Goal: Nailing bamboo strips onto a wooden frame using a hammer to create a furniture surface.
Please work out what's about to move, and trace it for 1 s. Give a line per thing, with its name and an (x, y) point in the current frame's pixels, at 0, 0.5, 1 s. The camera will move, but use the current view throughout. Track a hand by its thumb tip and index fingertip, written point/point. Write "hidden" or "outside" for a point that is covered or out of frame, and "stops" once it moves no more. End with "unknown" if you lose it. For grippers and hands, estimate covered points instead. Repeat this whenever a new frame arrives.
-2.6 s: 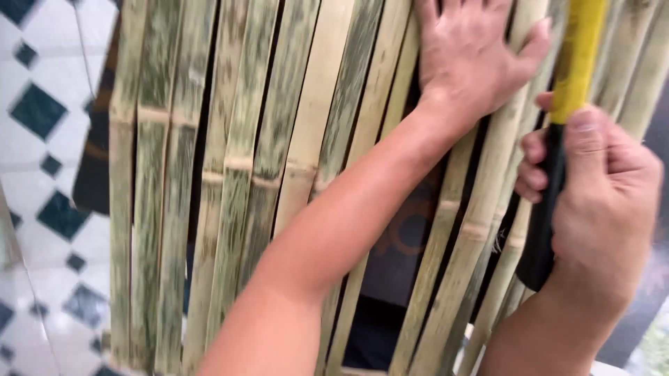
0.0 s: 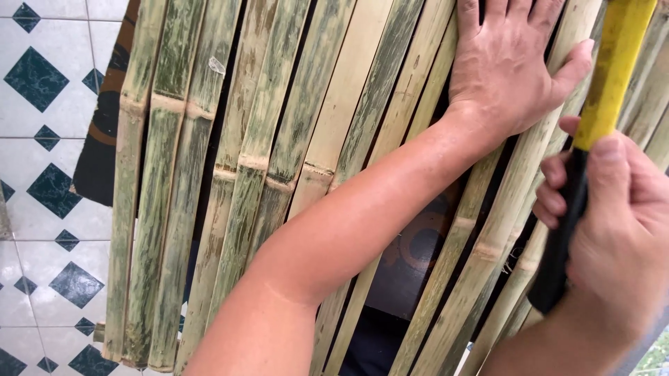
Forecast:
hammer with yellow and black handle: (585, 144) (606, 147) (605, 141)
right hand: (610, 141)/(565, 129) (635, 144)/(581, 120) (625, 132)/(572, 120)

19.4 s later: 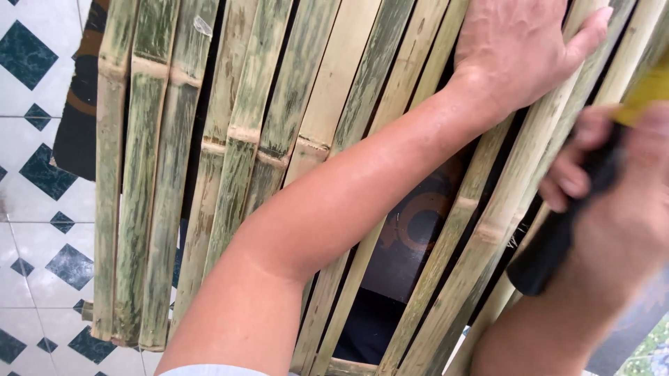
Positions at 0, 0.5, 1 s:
hammer with yellow and black handle: (617, 134) (587, 121) (623, 140)
right hand: (657, 116)/(593, 134) (610, 100)/(648, 35) (654, 127)/(599, 139)

